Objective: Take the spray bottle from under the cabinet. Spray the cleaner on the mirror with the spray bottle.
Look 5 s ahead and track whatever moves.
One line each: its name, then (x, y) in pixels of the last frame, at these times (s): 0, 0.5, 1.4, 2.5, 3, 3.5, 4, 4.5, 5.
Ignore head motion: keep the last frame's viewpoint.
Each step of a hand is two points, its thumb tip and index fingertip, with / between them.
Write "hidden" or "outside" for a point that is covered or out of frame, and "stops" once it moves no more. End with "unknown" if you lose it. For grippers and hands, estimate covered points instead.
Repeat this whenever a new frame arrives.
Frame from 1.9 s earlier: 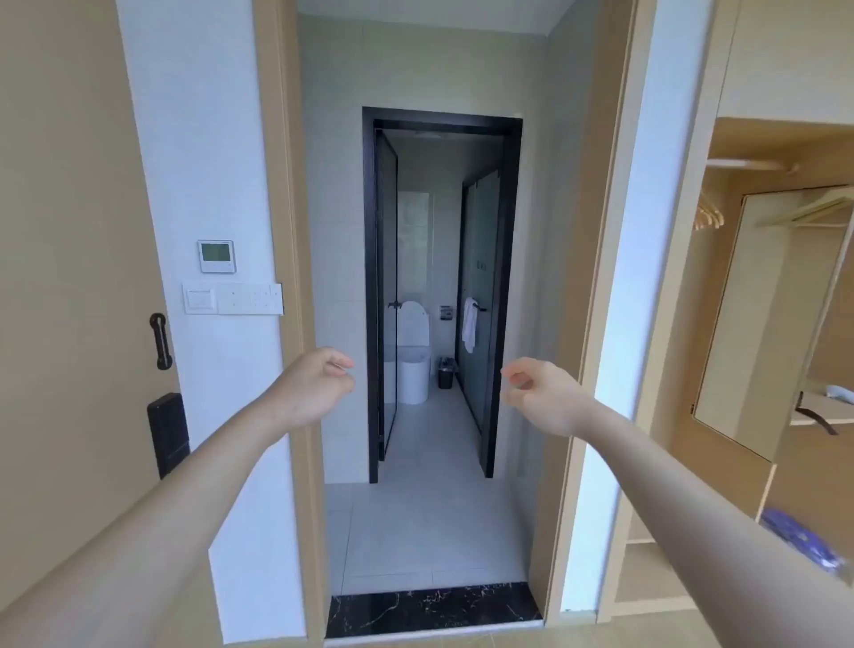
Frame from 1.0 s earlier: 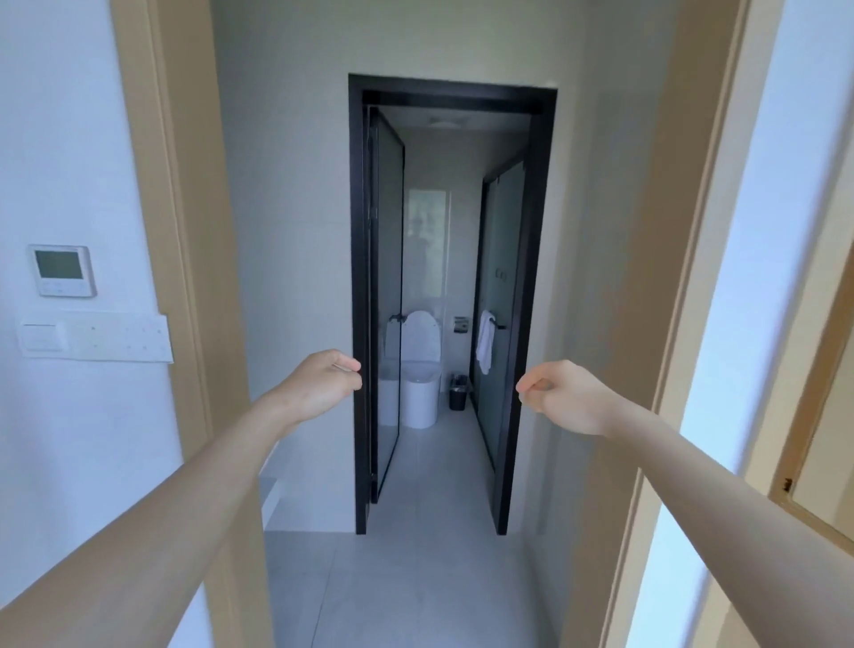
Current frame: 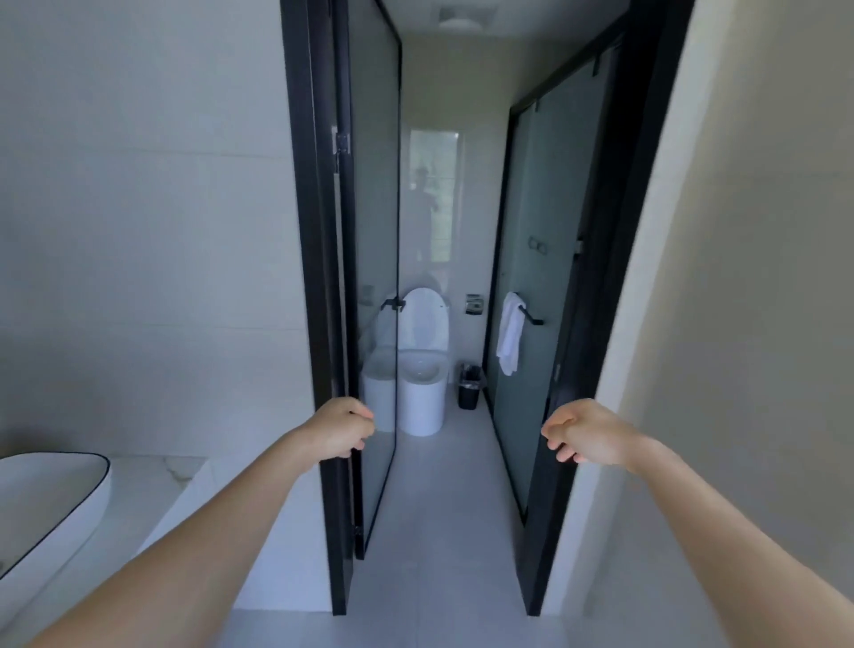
white spray bottle with green trigger: hidden (166, 600) (166, 600) (166, 600) (166, 600) (186, 593) (268, 593) (181, 489) (21, 483)
left hand: (370, 432)/(376, 425) (221, 385)/(233, 383) (92, 569)/(104, 561) (196, 647)/(193, 628) (177, 614)/(160, 602) (208, 581)/(191, 582) (278, 593)/(258, 597) (203, 485)/(161, 493) (66, 480)/outside
right hand: (553, 432)/(546, 440) (344, 368)/(334, 369) (211, 496)/(208, 505) (237, 574)/(230, 573) (189, 578)/(185, 572) (193, 572)/(192, 558) (239, 560)/(251, 567) (159, 440)/(152, 455) outside

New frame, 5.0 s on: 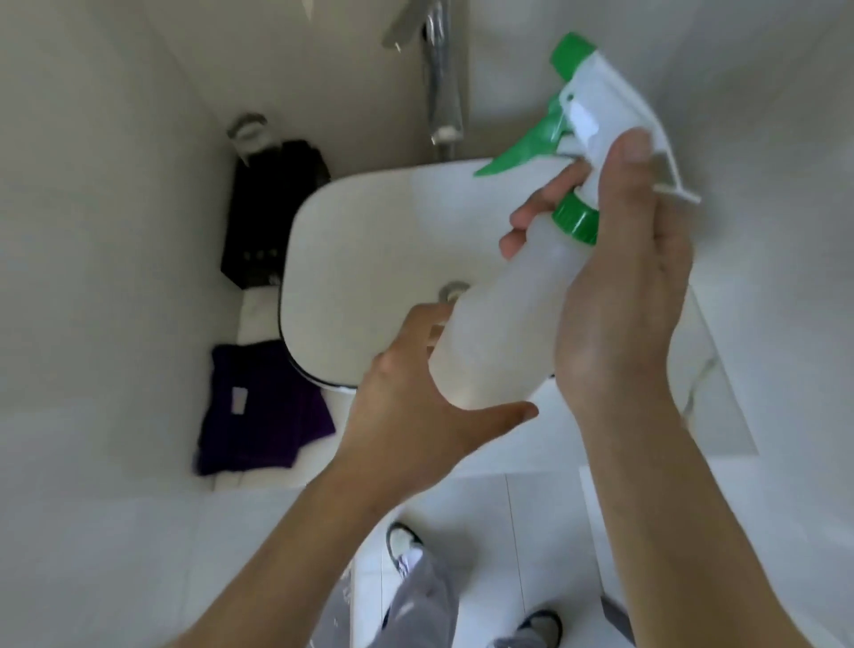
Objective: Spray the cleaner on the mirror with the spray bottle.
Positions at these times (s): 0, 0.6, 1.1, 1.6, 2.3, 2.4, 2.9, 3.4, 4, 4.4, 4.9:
white spray bottle with green trigger: (514, 314) (435, 275) (545, 245) (553, 260) (515, 276) (513, 279) (512, 278) (511, 283) (507, 284) stops
left hand: (534, 420)/(467, 314) (505, 347)/(462, 272) (470, 117)/(494, 92) (482, 120)/(500, 123) (457, 119)/(485, 129) (458, 119)/(489, 131) (463, 119)/(491, 129) (469, 119)/(487, 154) (459, 124)/(481, 133) (467, 96)/(466, 157) (466, 115)/(493, 115)
right hand: (613, 149)/(544, 198) (465, 149)/(429, 236) (545, 121)/(510, 228) (558, 126)/(517, 231) (539, 135)/(495, 238) (534, 138)/(493, 236) (539, 139)/(494, 236) (540, 143)/(493, 236) (536, 136)/(491, 227) stops

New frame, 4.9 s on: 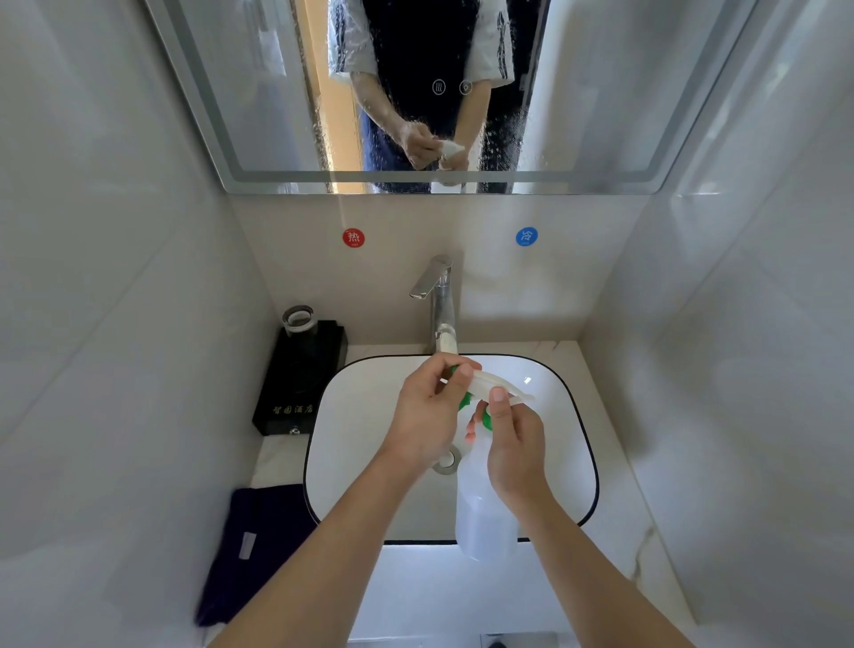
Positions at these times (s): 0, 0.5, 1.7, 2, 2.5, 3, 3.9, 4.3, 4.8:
left hand: (462, 367)/(478, 372) (463, 367)/(476, 383) (465, 383)/(476, 374) (465, 365)/(467, 407) (463, 369)/(480, 386) (441, 346)/(469, 391) (469, 367)/(475, 394) (412, 369)/(449, 387) (536, 507)/(497, 450)

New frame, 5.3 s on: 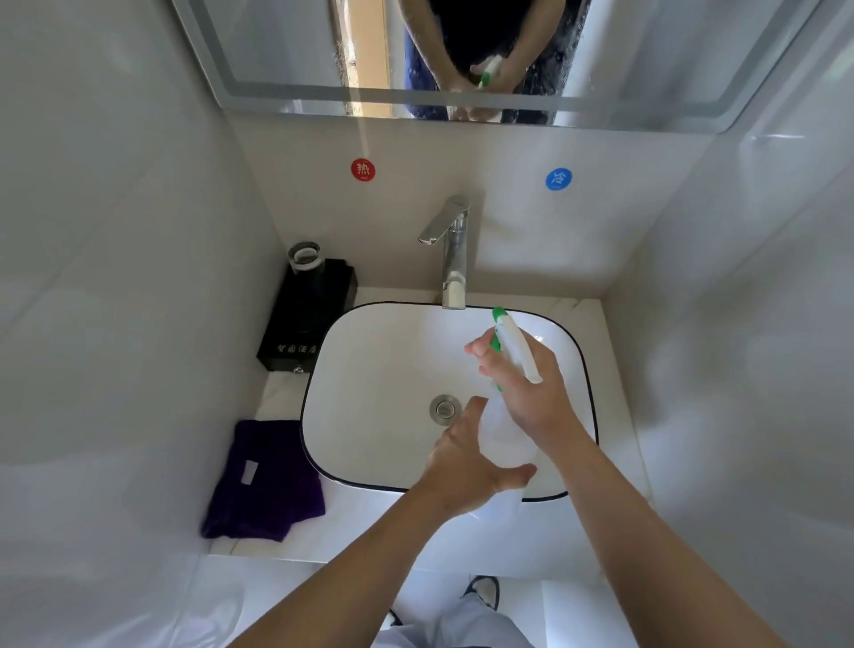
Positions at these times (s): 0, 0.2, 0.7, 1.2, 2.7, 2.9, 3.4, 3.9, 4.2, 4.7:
white spray bottle with green trigger: (503, 430) (505, 431) (505, 434) (634, 308) (731, 413) (724, 402) (705, 389) (827, 289) outside outside
left hand: (531, 467)/(491, 418) (536, 470)/(506, 411) (540, 478)/(522, 405) (655, 369)/(651, 287) (785, 474)/(732, 375) (793, 468)/(731, 365) (768, 456)/(705, 357) outside/(823, 255) outside outside
right hand: (476, 340)/(475, 353) (491, 334)/(491, 362) (499, 344)/(494, 325) (635, 176)/(636, 160) outside outside/(813, 226) (820, 182)/(818, 215) outside outside outside

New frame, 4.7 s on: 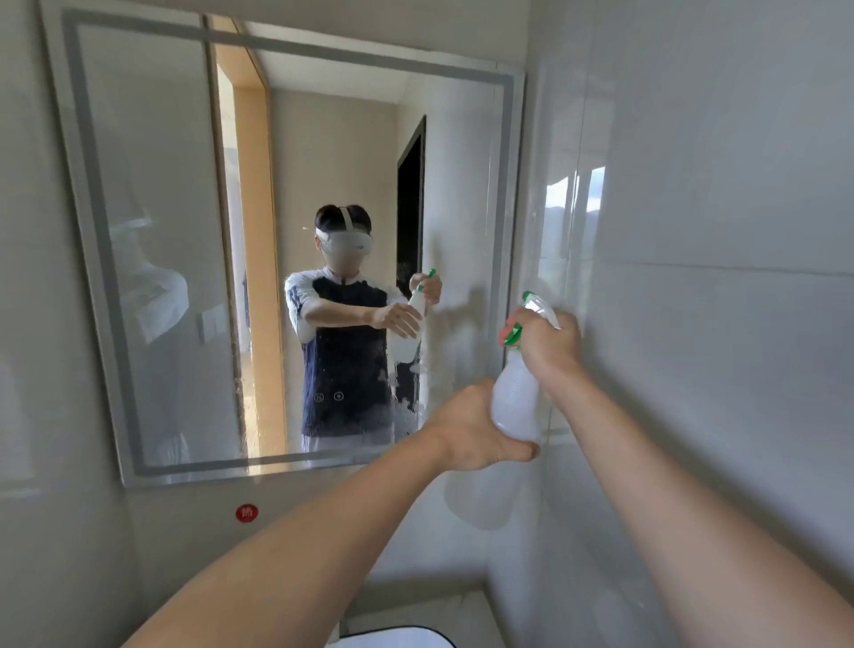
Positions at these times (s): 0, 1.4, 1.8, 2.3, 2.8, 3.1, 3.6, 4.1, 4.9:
white spray bottle with green trigger: (508, 418) (529, 360) (530, 295) (544, 264) (568, 209) (567, 193) (508, 196) (483, 237) (469, 328)
left hand: (534, 452)/(518, 416) (563, 380)/(539, 347) (566, 304)/(531, 268) (585, 277)/(547, 239) (612, 212)/(567, 182) (608, 196)/(572, 170) (562, 185)/(523, 180) (531, 225)/(497, 212) (512, 332)/(473, 272)
right hand: (520, 321)/(515, 329) (524, 249)/(522, 262) (531, 183)/(526, 187) (546, 153)/(536, 156) (575, 81)/(568, 86) (573, 67)/(566, 63) (510, 73)/(502, 68) (448, 114)/(456, 128) (442, 185)/(443, 220)

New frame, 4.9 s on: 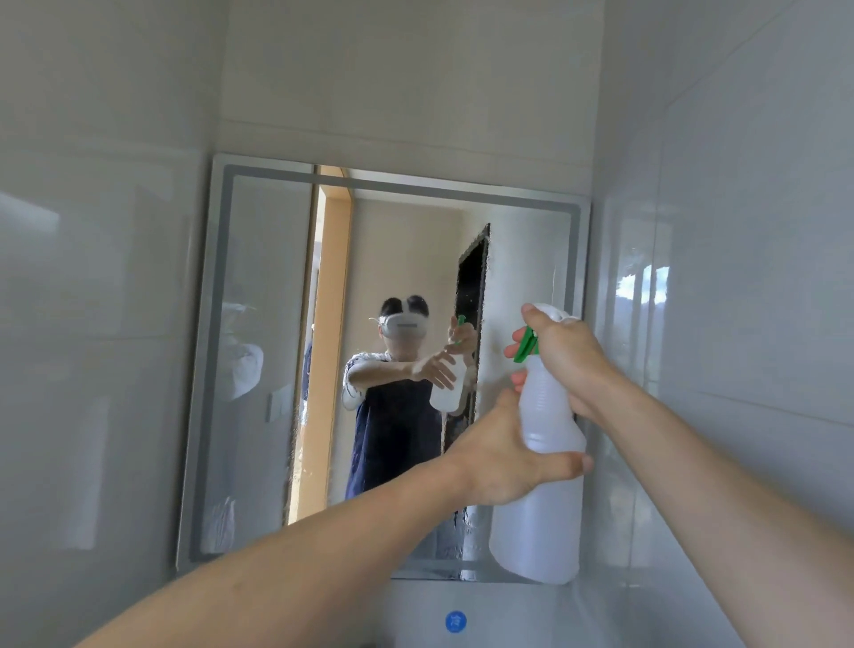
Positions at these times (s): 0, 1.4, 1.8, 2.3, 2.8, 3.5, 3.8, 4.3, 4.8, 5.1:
white spray bottle with green trigger: (543, 452) (517, 601) (508, 629) outside outside outside outside outside (401, 634) (412, 566)
left hand: (593, 467)/(548, 392) (558, 644)/(512, 565) outside/(507, 590) outside/(506, 631) outside outside outside outside/(410, 636) outside/(419, 601) (454, 610)/(425, 536)
right hand: (518, 307)/(517, 337) (503, 453)/(496, 482) (495, 483)/(489, 511) (497, 521)/(487, 551) (479, 590)/(475, 609) (418, 612)/(408, 646) (396, 617)/(393, 639) (398, 520)/(395, 560) (413, 501)/(410, 528) (416, 439)/(407, 459)

